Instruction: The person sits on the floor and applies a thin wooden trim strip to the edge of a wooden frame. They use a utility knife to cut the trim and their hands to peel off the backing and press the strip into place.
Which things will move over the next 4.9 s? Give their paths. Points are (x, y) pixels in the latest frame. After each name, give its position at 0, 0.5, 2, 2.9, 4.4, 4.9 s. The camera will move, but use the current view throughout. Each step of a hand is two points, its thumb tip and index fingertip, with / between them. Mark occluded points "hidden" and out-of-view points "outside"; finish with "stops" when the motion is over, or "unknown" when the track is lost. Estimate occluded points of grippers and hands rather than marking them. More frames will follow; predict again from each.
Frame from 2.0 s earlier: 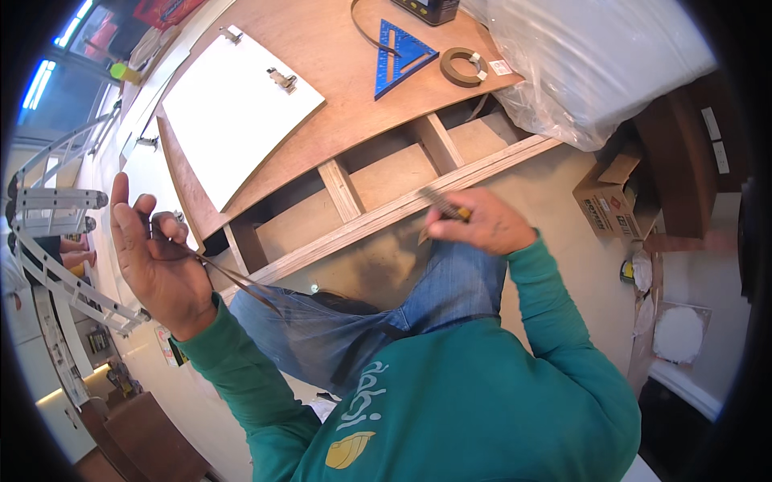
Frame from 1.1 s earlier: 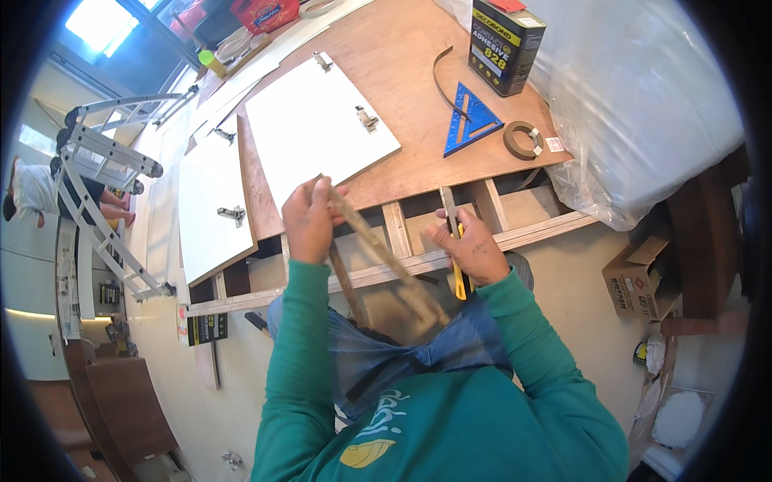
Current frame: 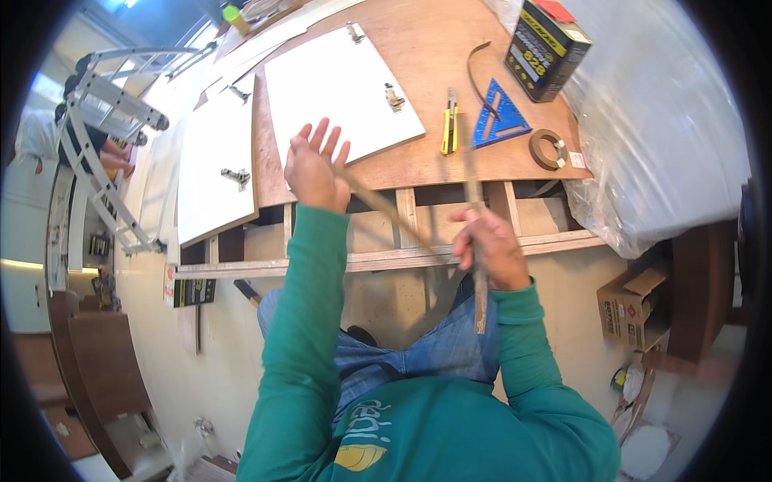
yellow utility knife: (450, 125) (450, 125) (429, 276) (387, 299) (384, 288) (385, 283)
glue-streaked wooden trim strip: (475, 223) (458, 215) (379, 245) (371, 291) stops
brown wooden trim strip: (376, 202) (449, 102) (449, 102) hidden hidden hidden
left hand: (293, 139)/(310, 124) (400, 156)/(425, 156) (383, 236)/(377, 252) (372, 294)/(384, 274) (371, 290)/(385, 278) (370, 287)/(384, 277)
right hand: (467, 215)/(449, 222) (464, 218)/(438, 235) (427, 228)/(425, 226) (391, 297)/(400, 276) (399, 293)/(396, 269) (400, 290)/(394, 274)

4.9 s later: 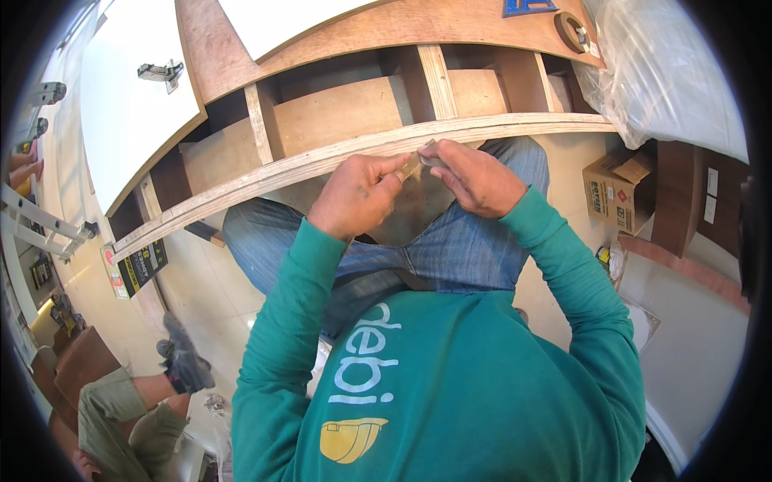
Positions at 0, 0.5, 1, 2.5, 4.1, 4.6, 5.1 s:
yellow utility knife: (449, 169) (482, 176) (485, 140) hidden (367, 198) (375, 143) (369, 140)
glue-streaked wooden trim strip: (396, 181) (385, 191) (383, 182) (357, 194) (320, 165) (343, 225) (343, 241)
left hand: (402, 177)/(410, 161) (401, 177)/(411, 164) (399, 172)/(406, 169) (373, 172)/(383, 174) (305, 162)/(287, 148) (285, 154)/(280, 137) (310, 165)/(302, 146)
right hand: (438, 175)/(428, 155) (454, 145)/(448, 127) (434, 152)/(436, 144) (463, 168)/(474, 172) (333, 140)/(330, 145) (328, 139)/(333, 136) (336, 139)/(338, 130)

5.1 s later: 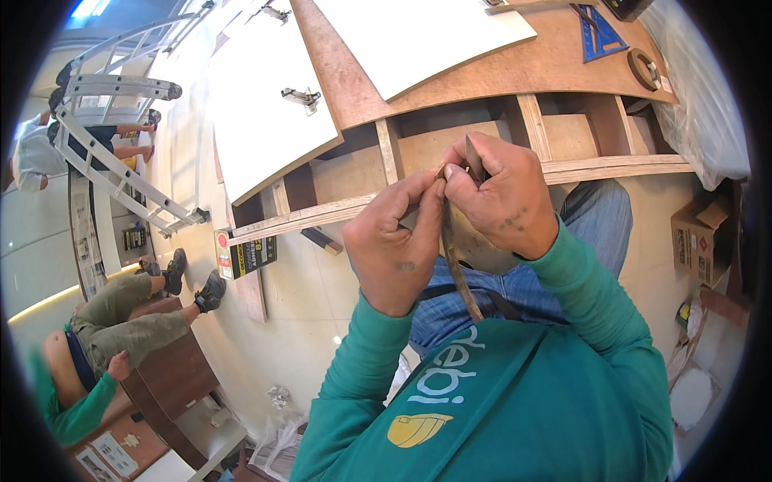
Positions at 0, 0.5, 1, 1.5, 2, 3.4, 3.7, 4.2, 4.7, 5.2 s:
yellow utility knife: (479, 175) (487, 193) (492, 189) (502, 187) (519, 217) (495, 189) (504, 181) (532, 142) (531, 146) (513, 142)
glue-streaked wooden trim strip: (452, 251) (446, 258) (469, 256) (477, 250) (485, 232) (506, 247) (503, 237) (490, 221) (489, 229) (483, 231)
left hand: (435, 189)/(429, 174) (441, 195)/(433, 181) (449, 185)/(441, 175) (453, 179)/(447, 172) (446, 161)/(440, 154) (464, 152)/(465, 150) (459, 140)/(459, 139) (477, 140)/(470, 133) (489, 154)/(484, 143) (474, 153)/(476, 149)
right hand: (454, 171)/(456, 165) (455, 178)/(459, 183) (465, 175)/(473, 174) (480, 172)/(486, 171) (474, 178)/(477, 172) (481, 180)/(483, 168) (481, 169)/(488, 161) (496, 134)/(493, 128) (502, 139)/(503, 139) (489, 137)/(498, 145)

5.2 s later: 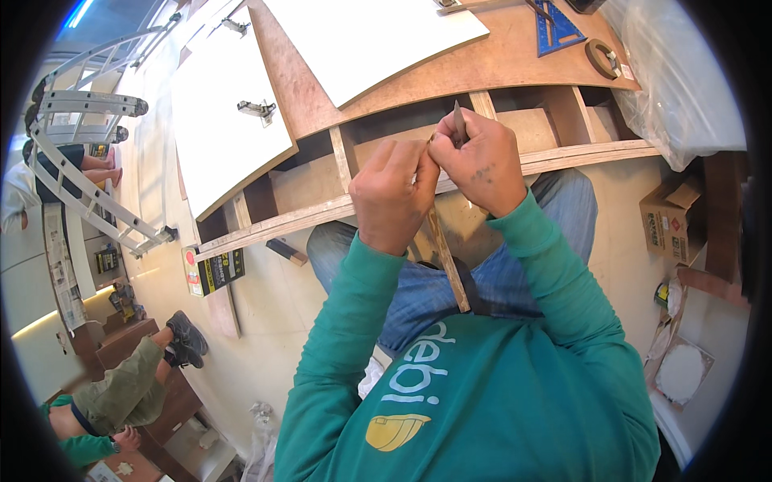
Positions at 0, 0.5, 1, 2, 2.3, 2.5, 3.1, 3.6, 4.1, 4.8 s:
yellow utility knife: (462, 139) (505, 186) (532, 210) (529, 219) (528, 220) (526, 218) (506, 222) (529, 215) (517, 49) (511, 37)
glue-streaked wooden trim strip: (437, 229) (426, 156) (450, 213) (440, 175) (437, 172) (433, 167) (420, 167) (412, 172) (405, 178) (433, 191)
left hand: (422, 153)/(424, 148) (362, 134)/(362, 133) (369, 130)/(372, 121) (332, 126)/(332, 124) (325, 124)/(343, 122) (374, 127)/(387, 133) (419, 160)/(434, 148) (408, 169)/(416, 160) (394, 174)/(414, 182) (434, 205)/(441, 196)
right hand: (437, 136)/(447, 143) (479, 139)/(477, 148) (504, 168)/(493, 168) (480, 185)/(480, 186) (480, 187)/(480, 189) (476, 185)/(479, 188) (468, 170)/(472, 183) (502, 162)/(508, 180) (508, 3)/(526, 15) (436, 196)/(447, 178)

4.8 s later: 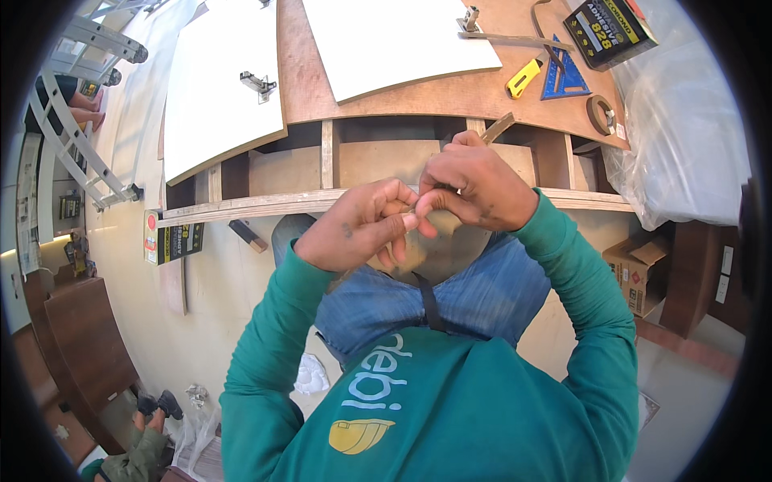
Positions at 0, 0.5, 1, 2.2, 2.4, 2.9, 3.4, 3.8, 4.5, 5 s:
glue-streaked wooden trim strip: (416, 205) (427, 210) (422, 215) (411, 178) (417, 172) (404, 152) (390, 158) (398, 190) (408, 199) (417, 200)
left hand: (415, 219)/(422, 211) (421, 223)/(432, 206) (423, 226)/(438, 214) (403, 191)/(402, 164) (408, 189)/(408, 165) (407, 176)/(408, 158) (389, 166)/(392, 160) (374, 174)/(368, 169) (381, 178)/(374, 179) (400, 197)/(401, 185)
right hand: (418, 210)/(432, 195) (451, 180)/(452, 169) (449, 211)/(452, 195) (440, 184)/(441, 184) (431, 188)/(434, 186) (428, 186)/(434, 178) (396, 194)/(396, 179) (402, 198)/(395, 196) (427, 206)/(430, 216) (425, 212)/(428, 216)

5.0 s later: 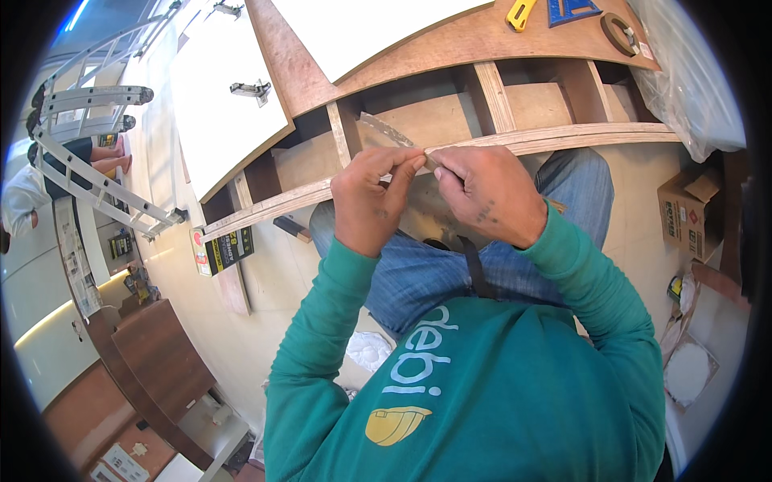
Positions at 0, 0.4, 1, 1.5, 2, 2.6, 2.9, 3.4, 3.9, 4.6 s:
glue-streaked wooden trim strip: (434, 163) (440, 167) (451, 169) (502, 202) (489, 218) (601, 198) (586, 189) (585, 188) (589, 191) (581, 197)
left hand: (416, 163)/(414, 150) (420, 157)/(414, 154) (434, 168)/(431, 166) (483, 202)/(487, 193) (472, 216)/(473, 208) (594, 193)/(592, 184) (580, 189)/(577, 182) (577, 188)/(576, 178) (581, 213)/(590, 197) (567, 215)/(573, 210)
right hand: (444, 173)/(450, 177) (448, 173)/(448, 177) (464, 172)/(460, 180) (511, 194)/(507, 202) (500, 212)/(499, 217) (607, 178)/(607, 163) (593, 197)/(598, 178) (579, 200)/(586, 190) (588, 202)/(589, 203) (595, 219)/(586, 200)

